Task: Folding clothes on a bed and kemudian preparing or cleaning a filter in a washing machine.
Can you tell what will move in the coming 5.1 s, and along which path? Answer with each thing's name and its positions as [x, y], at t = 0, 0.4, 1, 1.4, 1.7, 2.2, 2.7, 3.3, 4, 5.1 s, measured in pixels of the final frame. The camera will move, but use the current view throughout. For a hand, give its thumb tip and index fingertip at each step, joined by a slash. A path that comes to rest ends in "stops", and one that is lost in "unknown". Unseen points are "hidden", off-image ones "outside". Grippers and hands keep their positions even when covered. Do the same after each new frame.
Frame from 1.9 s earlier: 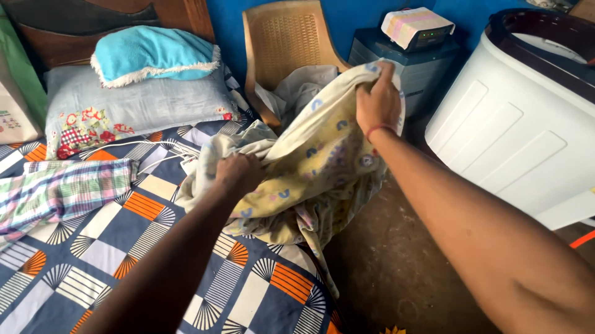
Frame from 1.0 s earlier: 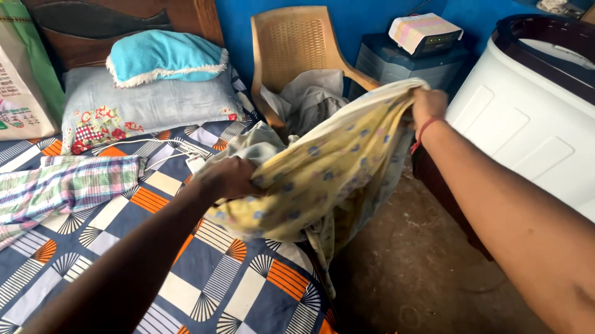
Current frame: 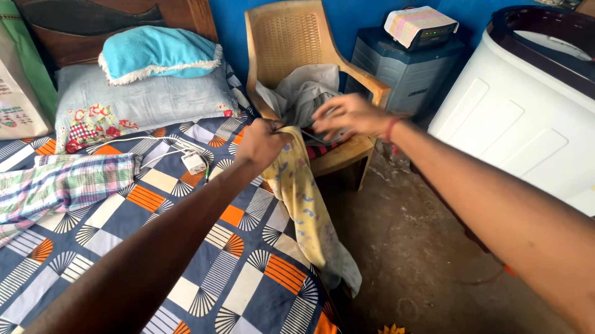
yellow patterned cloth: [302, 204] [305, 190] [327, 129] [320, 142] [329, 160] [338, 171] [326, 183] [309, 199] [325, 191] [346, 189]
left hand: [289, 135]/[282, 133] [299, 132]/[295, 128] [302, 129]/[288, 138] [280, 101]/[280, 116] [278, 177]/[269, 163] [223, 161]/[211, 158] [212, 165]/[200, 161] [301, 147]/[290, 136] [280, 168]/[272, 158] [297, 111]/[299, 119]
right hand: [319, 125]/[315, 120] [296, 147]/[297, 148] [382, 22]/[370, 28] [388, 42]/[381, 47] [410, 45]/[400, 49] [422, 103]/[431, 104] [402, 137]/[408, 141] [328, 164]/[323, 150] [315, 131]/[312, 130] [378, 162]/[373, 152]

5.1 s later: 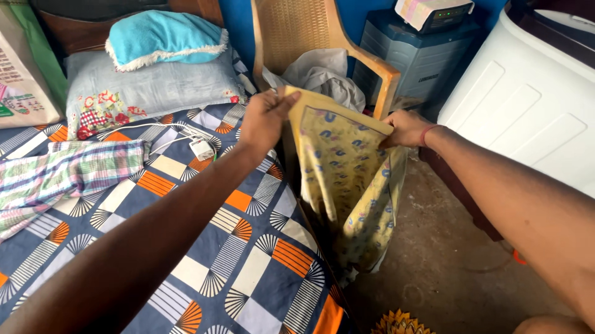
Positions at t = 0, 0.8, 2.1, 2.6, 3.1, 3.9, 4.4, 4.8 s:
yellow patterned cloth: [349, 176] [310, 157] [304, 177] [310, 181] [300, 192] [303, 184] [303, 190] [306, 196]
left hand: [299, 97]/[301, 104] [173, 53]/[183, 59] [145, 115]/[143, 121] [263, 105]/[254, 110] [284, 150]/[282, 138] [219, 133]/[206, 131] [280, 147]/[266, 127] [313, 161]/[305, 141]
right hand: [381, 150]/[377, 139] [404, 137]/[396, 129] [425, 115]/[419, 115] [354, 99]/[345, 105] [297, 147]/[303, 138] [355, 159]/[350, 146] [343, 135]/[348, 138] [319, 156]/[321, 145]

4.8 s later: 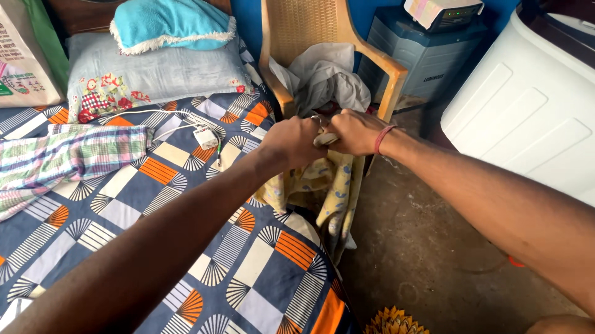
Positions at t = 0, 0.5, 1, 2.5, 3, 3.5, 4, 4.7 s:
yellow patterned cloth: [314, 187] [313, 189] [324, 188] [326, 172] [315, 183] [319, 185] stops
left hand: [322, 152]/[314, 132] [311, 149]/[303, 139] [326, 155]/[314, 144] [232, 116]/[216, 112] [194, 135]/[180, 134] [217, 147]/[184, 140] [216, 137]/[197, 136] [235, 146]/[219, 149]
right hand: [329, 148]/[331, 136] [320, 151]/[320, 142] [356, 135]/[357, 133] [450, 121]/[443, 114] [447, 126]/[445, 118] [443, 125]/[440, 121] [443, 125]/[440, 123] [443, 127]/[437, 126]

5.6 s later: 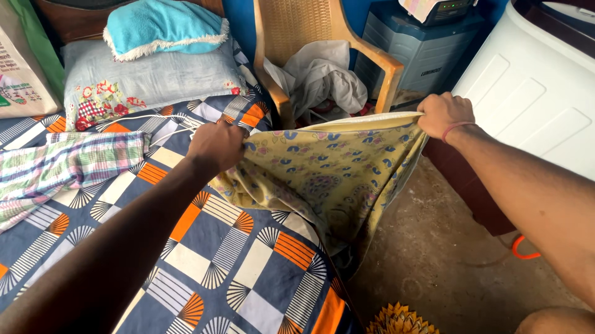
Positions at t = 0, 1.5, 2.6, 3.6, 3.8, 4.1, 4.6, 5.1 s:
yellow patterned cloth: [325, 176] [335, 149] [308, 179] [309, 187] [302, 179] [303, 162] [311, 168] [309, 187]
left hand: [241, 145]/[235, 142] [255, 145]/[247, 134] [257, 140]/[250, 130] [301, 153]/[287, 137] [296, 137]/[279, 124] [268, 112]/[247, 106] [219, 120]/[192, 121] [312, 149]/[291, 112]
right hand: [426, 119]/[420, 117] [396, 39]/[412, 51] [343, 118]/[352, 122] [324, 148]/[322, 139] [327, 135]/[323, 125] [356, 128]/[342, 119] [401, 127]/[399, 119] [335, 116]/[335, 116]

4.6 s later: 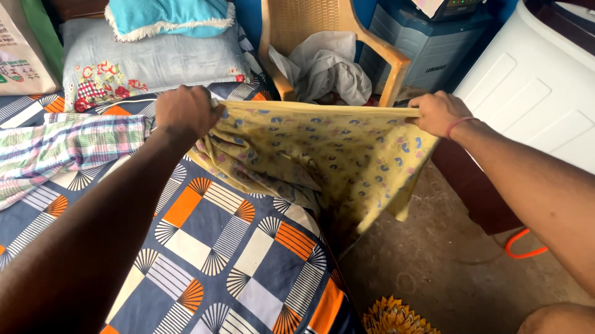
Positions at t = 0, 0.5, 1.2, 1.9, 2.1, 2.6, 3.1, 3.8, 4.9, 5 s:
yellow patterned cloth: [316, 160] [315, 178] [302, 176] [314, 166] [324, 160] [318, 162] [326, 158] [332, 166] [322, 185] [328, 180]
left hand: [226, 105]/[197, 105] [322, 139]/[301, 100] [272, 129]/[253, 117] [264, 129]/[248, 119] [264, 129]/[250, 121] [261, 129]/[244, 117] [260, 130]/[246, 121] [256, 161]/[248, 148] [302, 164]/[271, 150] [286, 171]/[257, 155]
right hand: [409, 123]/[407, 115] [345, 108]/[344, 107] [351, 144]/[349, 134] [407, 113]/[396, 112] [397, 99]/[391, 99] [421, 119]/[411, 108] [462, 90]/[455, 91] [445, 78]/[434, 79] [366, 121]/[365, 130] [378, 101]/[372, 115]

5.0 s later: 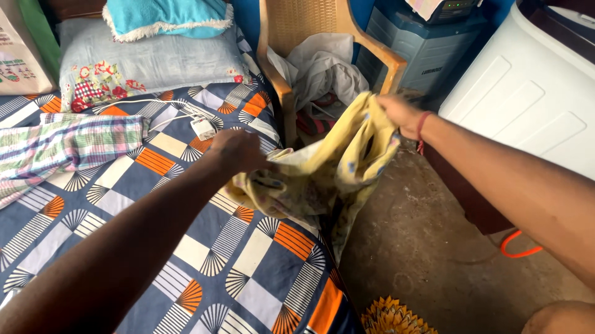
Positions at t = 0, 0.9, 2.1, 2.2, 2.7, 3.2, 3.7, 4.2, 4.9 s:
yellow patterned cloth: [321, 181] [313, 188] [310, 187] [310, 186] [299, 184] [304, 186] [319, 164] [304, 185] [312, 136]
left hand: [279, 173]/[249, 158] [248, 163]/[242, 147] [258, 147]/[237, 143] [257, 148]/[238, 143] [269, 127]/[263, 123] [332, 126]/[320, 120] [296, 166]/[279, 157] [318, 116]/[313, 111] [311, 151]/[296, 152]
right hand: [368, 102]/[364, 116] [359, 164]/[360, 150] [372, 145]/[383, 147] [376, 138]/[381, 140] [362, 114]/[361, 113] [325, 146]/[324, 139] [369, 42]/[359, 59] [316, 155]/[327, 151] [333, 58]/[304, 71]

